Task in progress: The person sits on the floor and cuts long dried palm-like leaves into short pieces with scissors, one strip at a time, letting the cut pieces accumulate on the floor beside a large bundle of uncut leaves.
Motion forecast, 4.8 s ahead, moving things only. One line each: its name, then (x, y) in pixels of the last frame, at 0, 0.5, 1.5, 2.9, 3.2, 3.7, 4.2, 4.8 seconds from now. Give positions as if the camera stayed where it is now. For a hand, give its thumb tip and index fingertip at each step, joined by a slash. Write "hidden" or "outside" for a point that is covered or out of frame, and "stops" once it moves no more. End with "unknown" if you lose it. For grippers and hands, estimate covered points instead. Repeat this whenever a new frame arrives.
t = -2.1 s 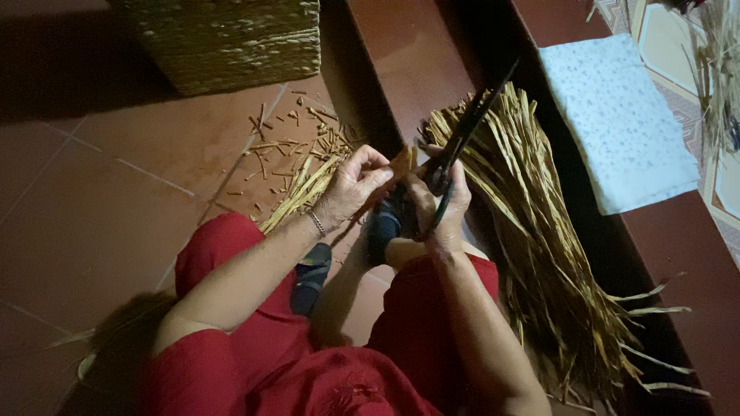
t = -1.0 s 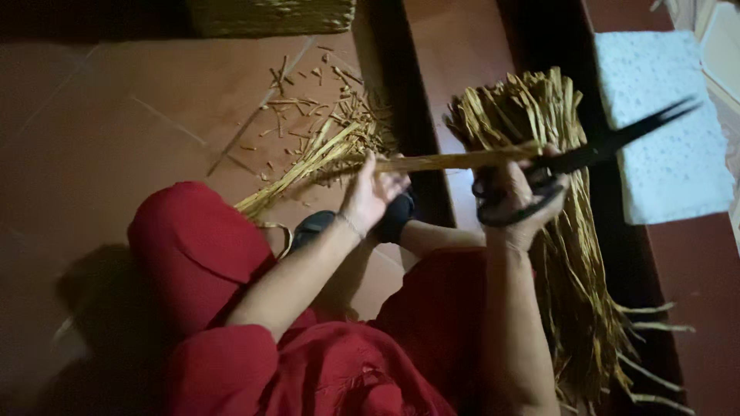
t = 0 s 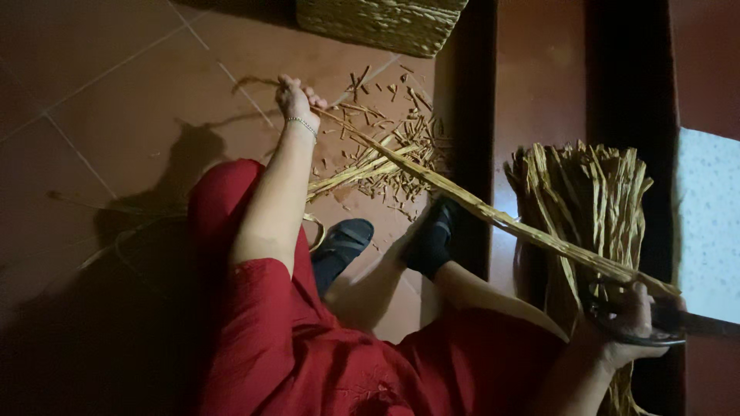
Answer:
large black scissors: (676, 322) (662, 307) (495, 254) (512, 242) (524, 242) (547, 246) (572, 240) (684, 328)
pair of long dried leaf strips: (451, 191) (425, 200) (423, 157) (423, 170) (421, 184) (427, 189) (470, 236) (493, 240)
left hand: (282, 68)/(298, 75) (285, 19)/(292, 19) (464, 160)/(469, 158) (456, 174)/(470, 170) (449, 194)/(462, 192) (460, 184)/(477, 184) (491, 232)/(493, 229) (412, 224)/(411, 218)
right hand: (641, 288)/(668, 289) (622, 280)/(646, 275) (499, 258)/(491, 239) (539, 269)/(490, 238) (546, 271)/(498, 239) (511, 251)/(517, 238) (505, 244)/(536, 230) (622, 298)/(649, 298)

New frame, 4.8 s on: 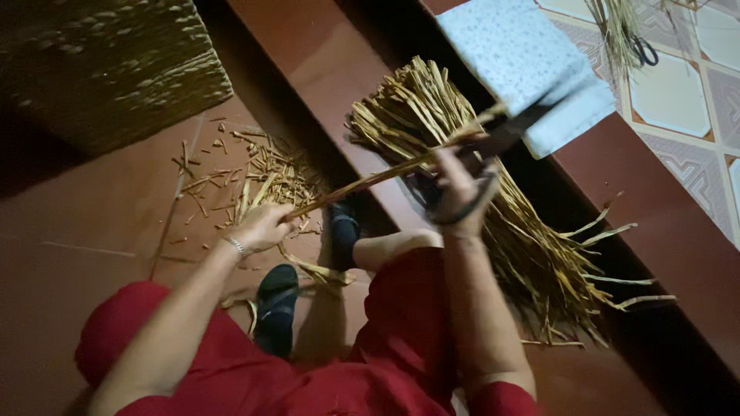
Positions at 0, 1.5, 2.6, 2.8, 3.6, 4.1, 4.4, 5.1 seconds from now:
large black scissors: (495, 143) (657, 344) (506, 177) (479, 164) (353, 209) (339, 195) (346, 197) (340, 234)
pair of long dried leaf strips: (353, 188) (491, 201) hidden hidden hidden hidden hidden hidden
single long dried leaf strip: hidden hidden hidden hidden (250, 311) (254, 257) (326, 223) (313, 242)
left hand: (300, 226)/(297, 222) (435, 140)/(461, 124) (203, 159)/(206, 156) (190, 172)/(193, 170) (253, 281)/(236, 288) (270, 233)/(270, 233) (324, 244)/(319, 218) (285, 203)/(295, 202)
right hand: (446, 157)/(464, 142) (637, 306)/(652, 307) (488, 195)/(492, 183) (471, 173)/(479, 160) (335, 220)/(348, 220) (325, 213)/(333, 210) (332, 212)/(335, 209) (332, 262)/(329, 242)

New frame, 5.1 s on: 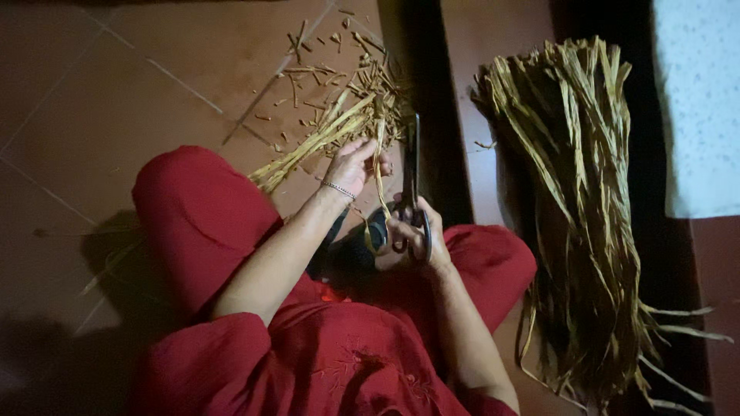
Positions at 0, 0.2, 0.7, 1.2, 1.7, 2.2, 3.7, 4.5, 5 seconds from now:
large black scissors: (413, 199) (418, 198) (421, 190) (407, 198) (412, 194) (458, 174) (527, 189) (504, 176) (417, 189)
single long dried leaf strip: (380, 191) (378, 183) (364, 200) (362, 211) (365, 213) (370, 219) (363, 161) (312, 171) (320, 216)
left hand: (374, 140)/(383, 143) (371, 133)/(377, 136) (382, 143)/(387, 139) (385, 152)/(382, 147) (394, 161)/(391, 165) (407, 189)/(405, 171) (286, 106)/(283, 96) (242, 60)/(248, 60) (326, 109)/(331, 107)
right hand: (392, 222)/(398, 201) (392, 221)/(396, 201) (409, 201)/(405, 188) (410, 209)/(400, 190) (414, 206)/(405, 203) (419, 191)/(438, 173) (492, 190)/(512, 176) (485, 191)/(490, 182) (403, 217)/(405, 200)

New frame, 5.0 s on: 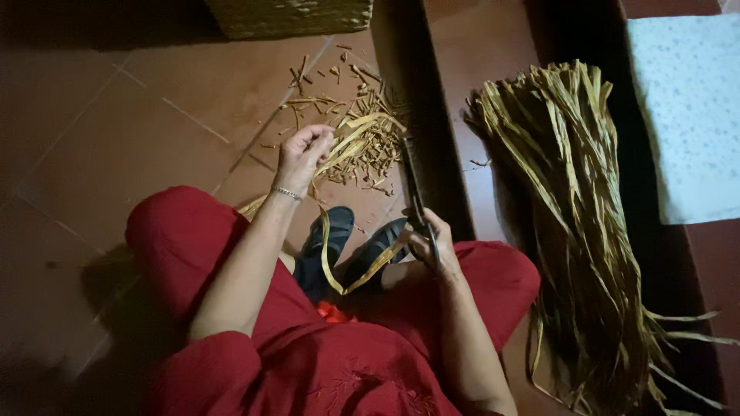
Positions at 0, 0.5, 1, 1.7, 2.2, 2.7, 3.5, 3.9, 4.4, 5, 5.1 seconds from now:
large black scissors: (417, 208) (411, 204) (420, 202) (434, 210) (608, 270) outside outside outside (573, 205) (513, 186) (512, 184)
single long dried leaf strip: (325, 237) (340, 195) (332, 212) (376, 231) (438, 228) (549, 260) (582, 237) hidden hidden hidden hidden
small bunch of dried leaf strips: (324, 156) (324, 156) (324, 156) (324, 156) (324, 156) (324, 156) (324, 156) (324, 156) (324, 156) (302, 133) (304, 121)
left hand: (328, 136)/(333, 134) (344, 161)/(349, 157) (348, 171)/(353, 170) (390, 224)/(396, 214) (357, 223)/(356, 219) (449, 135)/(458, 137) (536, 155)/(577, 131) (478, 113)/(488, 110) (279, 147)/(276, 140) (314, 181)/(303, 176) (316, 171)/(306, 173)
right hand: (405, 235)/(407, 219) (430, 207)/(396, 210) (436, 209)/(404, 210) (402, 218)/(415, 213) (558, 250)/(587, 249) (665, 379)/(694, 394) (660, 393)/(674, 409) (668, 406)/(673, 414) (561, 208)/(548, 213) (502, 187)/(488, 183) (503, 186)/(488, 181)

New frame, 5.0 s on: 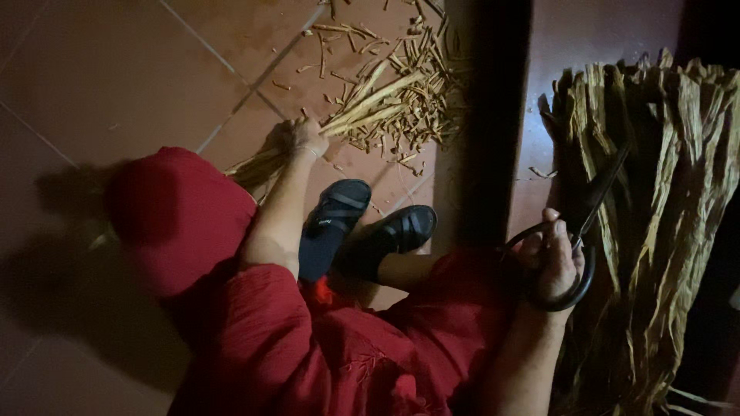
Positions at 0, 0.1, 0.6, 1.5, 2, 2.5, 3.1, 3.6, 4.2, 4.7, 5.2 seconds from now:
large black scissors: (578, 229) (578, 228) (580, 237) (483, 183) (458, 181) (495, 178) (448, 199) (539, 181) (491, 199) (464, 195) (488, 186)
small bunch of dried leaf strips: (318, 133) (321, 122) (334, 116) (355, 148) (384, 200) (405, 209) (396, 180) (394, 190) (365, 155) (363, 155) (370, 156)
left hand: (333, 127)/(321, 119) (337, 117)/(326, 116) (347, 102)/(345, 105) (363, 141)/(369, 124) (389, 177)/(395, 180) (368, 138)/(359, 96) (430, 116)/(440, 116) (420, 173)/(423, 169) (400, 130)/(401, 123) (398, 136)/(402, 128) (406, 137)/(406, 137)
right hand: (563, 226)/(547, 212) (566, 226)/(548, 212) (561, 230)/(548, 214) (449, 180)/(468, 166) (433, 176)/(438, 164) (434, 181)/(462, 168) (399, 204)/(416, 190) (477, 194)/(504, 158) (489, 204)/(459, 199) (472, 200)/(427, 206) (491, 197)/(452, 192)

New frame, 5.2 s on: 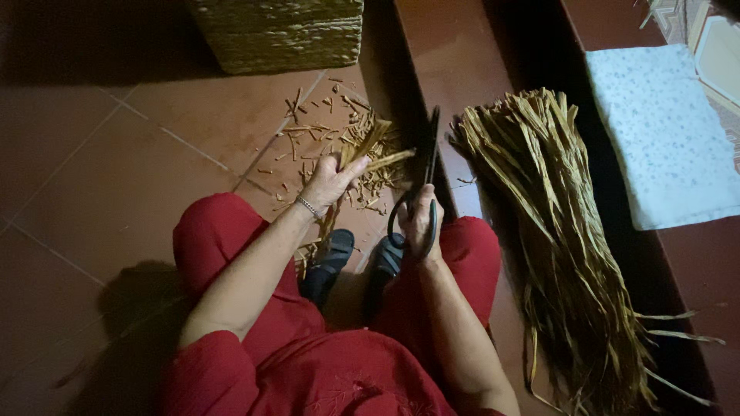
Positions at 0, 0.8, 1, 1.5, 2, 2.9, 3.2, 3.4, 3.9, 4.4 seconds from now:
large black scissors: (427, 179) (442, 180) (436, 179) (403, 187) (413, 193) (450, 180) (456, 180) (457, 183) (462, 182) (418, 181)
small bunch of dried leaf strips: (343, 176) (372, 203) (368, 196) (354, 181) (358, 184) (373, 198) (375, 195) (379, 197) (375, 197) (356, 180)
left hand: (365, 163)/(365, 168) (387, 196)/(393, 197) (384, 189)/(386, 193) (370, 170)/(368, 175) (376, 175)/(378, 175) (386, 195)/(383, 174) (389, 197)/(390, 178) (390, 200)/(386, 178) (389, 201)/(387, 189) (362, 163)/(367, 170)
right hand: (430, 185)/(406, 193) (408, 191)/(424, 179) (407, 186)/(418, 177) (406, 195)/(389, 193) (411, 196)/(398, 209) (414, 189)/(433, 169) (420, 189)/(438, 169) (421, 187)/(440, 170) (424, 185)/(444, 169) (417, 185)/(404, 182)

